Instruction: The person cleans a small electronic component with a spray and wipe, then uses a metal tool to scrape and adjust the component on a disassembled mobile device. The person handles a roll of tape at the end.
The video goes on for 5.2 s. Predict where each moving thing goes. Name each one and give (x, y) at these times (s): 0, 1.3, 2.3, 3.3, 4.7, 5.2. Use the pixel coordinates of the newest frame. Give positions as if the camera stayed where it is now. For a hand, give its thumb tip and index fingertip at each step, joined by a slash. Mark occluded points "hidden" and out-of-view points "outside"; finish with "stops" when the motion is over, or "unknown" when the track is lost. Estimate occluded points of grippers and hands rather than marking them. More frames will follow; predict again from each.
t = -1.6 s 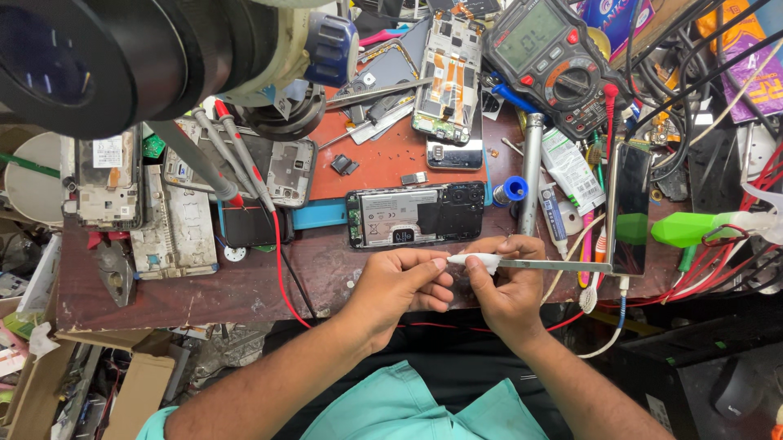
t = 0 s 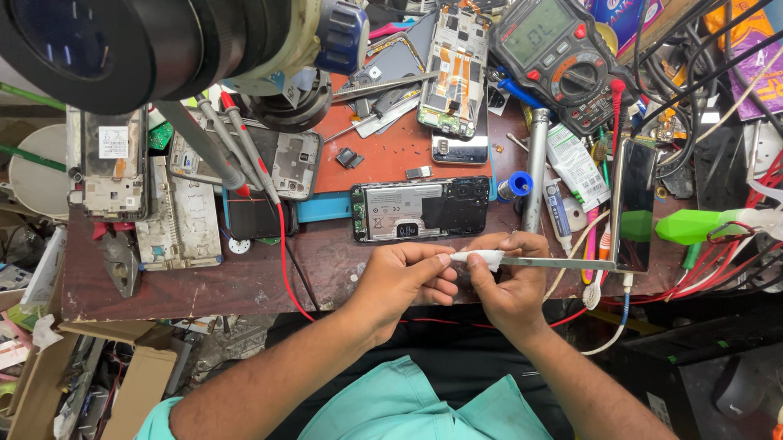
long metal tweezers: (547, 263) (555, 261) (552, 259) (560, 259) (554, 252) (562, 237)
white cleaning wipe: (481, 258) (489, 255) (486, 254) (499, 248) (491, 246) (509, 237)
left hand: (443, 256)/(454, 257) (430, 238)/(449, 241) (402, 220)/(433, 220) (436, 241)/(454, 244) (442, 246)/(459, 248) (442, 243)/(460, 245)
right hand: (475, 258)/(507, 244) (481, 255)/(514, 242) (481, 255)/(512, 240) (495, 249)/(531, 237) (485, 249)/(519, 231) (533, 233)/(525, 226)

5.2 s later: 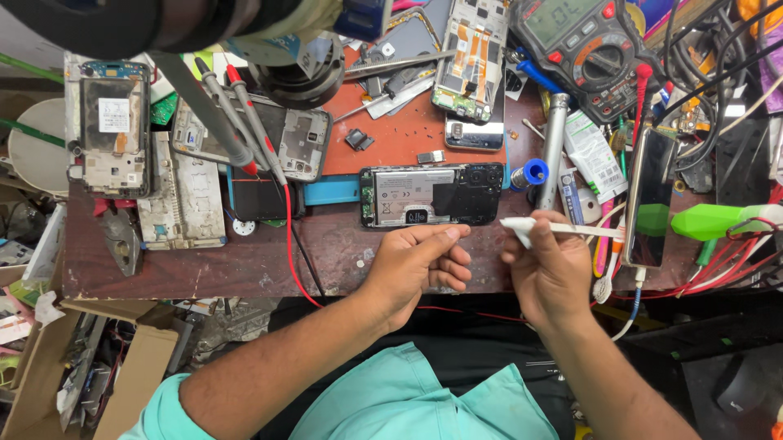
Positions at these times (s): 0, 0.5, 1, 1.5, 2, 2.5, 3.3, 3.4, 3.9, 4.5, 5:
long metal tweezers: (575, 229) (582, 238) (581, 245) (559, 238) (561, 242) stops
white cleaning wipe: (520, 227) (559, 260) (524, 254) (499, 244) (495, 244) (492, 245) (491, 245) (491, 245) (491, 244) (501, 238) (499, 240)
right hand: (545, 224)/(536, 217) (597, 245)/(564, 251) (559, 240)/(539, 246) (524, 235)/(517, 239) (517, 235)/(514, 239) (515, 238)/(514, 239) (513, 239)/(514, 239) (513, 239)/(514, 239) (514, 238)/(515, 238) (525, 231)/(523, 233) (524, 233)/(521, 236)

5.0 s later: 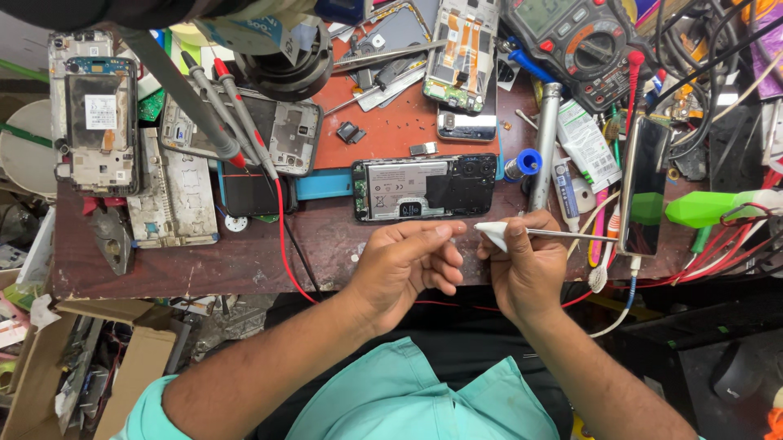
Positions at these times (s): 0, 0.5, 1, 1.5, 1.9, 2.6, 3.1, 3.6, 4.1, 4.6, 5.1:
long metal tweezers: (557, 233) (552, 238) (692, 171) (563, 117) (560, 127) (514, 132) (514, 132) (515, 133) (567, 138) (535, 196) (527, 206)
white cleaning wipe: (493, 232) (487, 237) (645, 185) (597, 127) (612, 161) (637, 159) (595, 138) stops
left hand: (441, 229)/(461, 232) (437, 224)/(446, 231) (452, 241)/(453, 236) (452, 240)/(451, 236) (456, 240)/(454, 237) (453, 238)/(452, 235) (455, 238)/(452, 235) (456, 238)/(455, 235) (428, 201)/(435, 203) (426, 204)/(437, 204) (431, 212)/(442, 209)
right hand: (518, 225)/(515, 227) (508, 231)/(506, 232) (636, 176)/(672, 149) (575, 137)/(583, 125) (588, 157)/(603, 148) (614, 175)/(619, 138) (518, 194)/(535, 179) (525, 184)/(543, 183) (534, 188)/(539, 149) (484, 196)/(482, 194) (466, 207)/(472, 202)

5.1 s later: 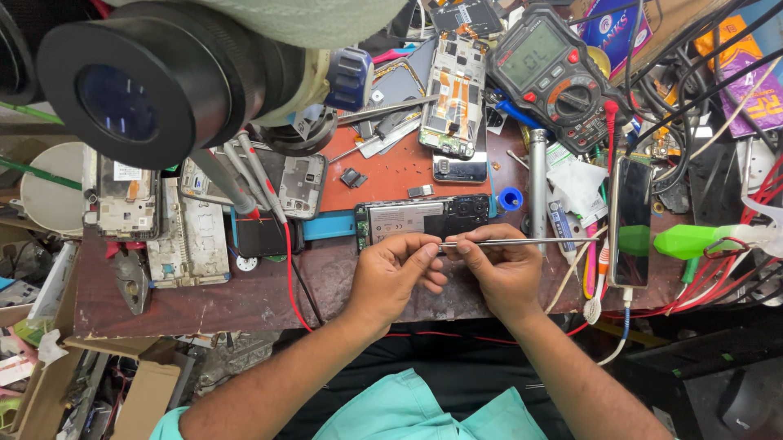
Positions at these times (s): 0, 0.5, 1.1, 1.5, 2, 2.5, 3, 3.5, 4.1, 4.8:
long metal tweezers: (521, 241) (519, 241) (540, 236) (545, 246) (527, 306) (520, 308) (521, 306) stops
black phone with exposed battery: (422, 221) (422, 221) (422, 221) (426, 228) (442, 252) (444, 259) stops
tiny phone component: (442, 244) (441, 244) (462, 226) (462, 227) (448, 262) stops
left hand: (431, 248)/(441, 245) (432, 248)/(441, 244) (424, 246)/(406, 204) (432, 252)/(407, 204) (442, 262)/(417, 244) (441, 265)/(419, 255) (442, 265)/(421, 255) (441, 262)/(420, 256) (439, 267)/(429, 262) (434, 273)/(442, 264)
right hand: (464, 243)/(470, 238) (462, 243)/(466, 240) (488, 232)/(495, 226) (487, 236)/(496, 231) (464, 284)/(480, 281) (464, 280)/(477, 284) (465, 278)/(476, 282) (462, 275)/(472, 277) (460, 280)/(473, 274) (465, 280)/(480, 275)

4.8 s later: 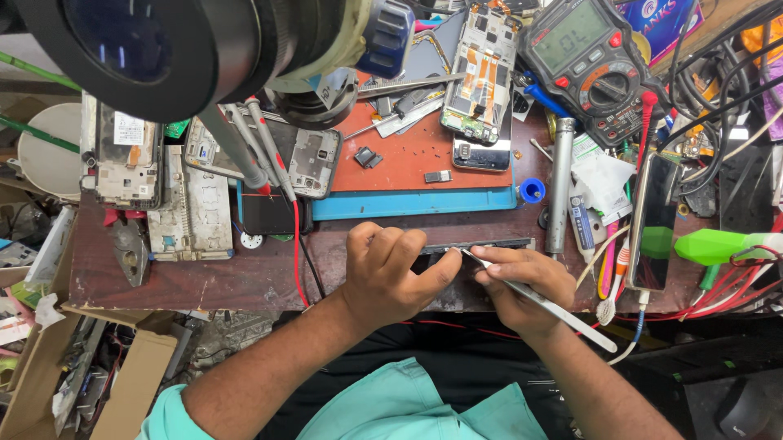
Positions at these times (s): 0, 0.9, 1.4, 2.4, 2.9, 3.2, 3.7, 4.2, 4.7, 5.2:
long metal tweezers: (541, 302) (527, 310) (525, 310) (561, 297) (546, 292) stops
left hand: (446, 263)/(455, 254) (444, 268)/(458, 255) (441, 269)/(456, 256) (448, 258)/(438, 243) stops
right hand: (477, 272)/(494, 268) (472, 273)/(492, 274) (470, 273)/(489, 274) (487, 269)/(506, 258) (475, 272)/(518, 272) stops

